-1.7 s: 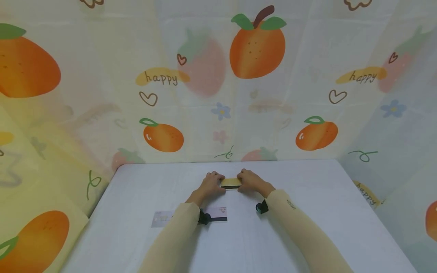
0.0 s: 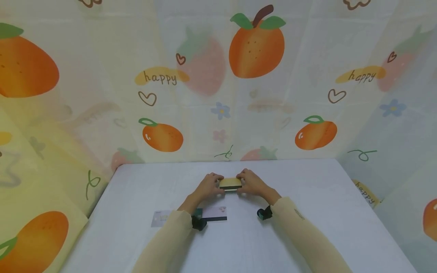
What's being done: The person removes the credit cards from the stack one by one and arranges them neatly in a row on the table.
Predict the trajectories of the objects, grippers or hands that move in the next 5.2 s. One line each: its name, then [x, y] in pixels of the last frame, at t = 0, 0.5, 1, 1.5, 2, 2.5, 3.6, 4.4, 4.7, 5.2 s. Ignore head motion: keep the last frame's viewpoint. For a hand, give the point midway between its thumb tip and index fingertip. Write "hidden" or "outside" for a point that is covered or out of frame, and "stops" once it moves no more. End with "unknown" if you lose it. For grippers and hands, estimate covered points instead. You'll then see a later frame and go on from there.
gold card with black stripe: [230, 184] [231, 187] [233, 193] [235, 197] [238, 203] [238, 208] [238, 212] stops
left hand: [221, 184] [221, 188] [223, 194] [223, 198] [226, 204] [227, 209] [227, 212] [220, 193] [220, 188] [223, 184]
right hand: [232, 184] [234, 187] [236, 193] [237, 197] [240, 203] [241, 208] [241, 213] [238, 190] [238, 187] [234, 185]

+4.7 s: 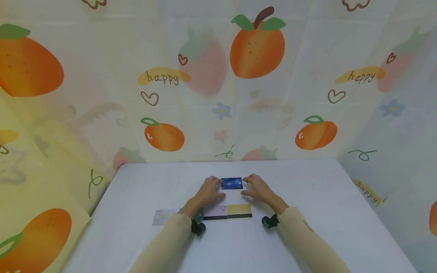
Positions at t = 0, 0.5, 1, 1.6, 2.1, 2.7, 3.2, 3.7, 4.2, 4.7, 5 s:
dark blue VIP card: [231, 184] [232, 183] [231, 183] [231, 183] [231, 182] [232, 184] [232, 184] [232, 185] [235, 185] [239, 187] [240, 188]

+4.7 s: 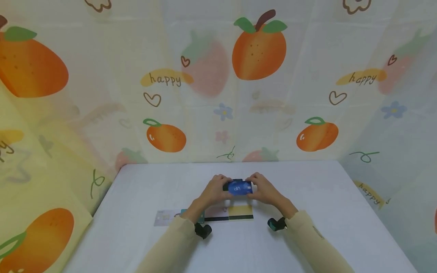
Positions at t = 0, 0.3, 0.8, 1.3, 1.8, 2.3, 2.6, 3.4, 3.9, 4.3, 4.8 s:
dark blue VIP card: [240, 188] [241, 189] [243, 190] [246, 192] [248, 197] [252, 203] [255, 207] [263, 210] stops
left hand: [229, 188] [231, 189] [233, 191] [234, 192] [237, 197] [241, 203] [244, 207] [252, 210] stops
right hand: [241, 187] [243, 189] [245, 190] [247, 192] [249, 197] [254, 203] [256, 207] [265, 210] stops

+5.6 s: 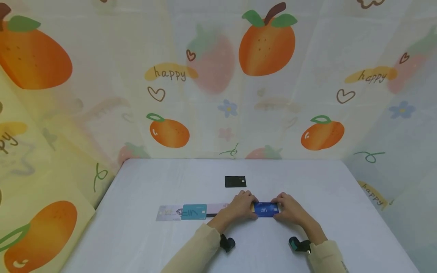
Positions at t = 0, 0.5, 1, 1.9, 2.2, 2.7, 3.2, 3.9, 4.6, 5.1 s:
left hand: [254, 209] [254, 209] [244, 198] [226, 183] [226, 182] [225, 182] [227, 183] [226, 183] [227, 185] [230, 188]
right hand: [268, 210] [266, 208] [261, 196] [243, 183] [240, 182] [237, 182] [238, 183] [238, 183] [239, 185] [242, 188]

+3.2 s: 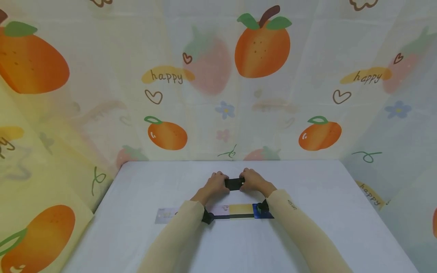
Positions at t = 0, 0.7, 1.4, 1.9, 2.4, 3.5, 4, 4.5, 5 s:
black card: [234, 184] [235, 184] [236, 186] [239, 188] [242, 188] [254, 194] [260, 199] [266, 203] [272, 204]
left hand: [225, 184] [225, 185] [226, 187] [229, 190] [232, 190] [242, 195] [249, 200] [255, 203] [259, 205]
right hand: [236, 184] [236, 185] [238, 186] [241, 189] [244, 189] [255, 194] [262, 200] [268, 203] [272, 205]

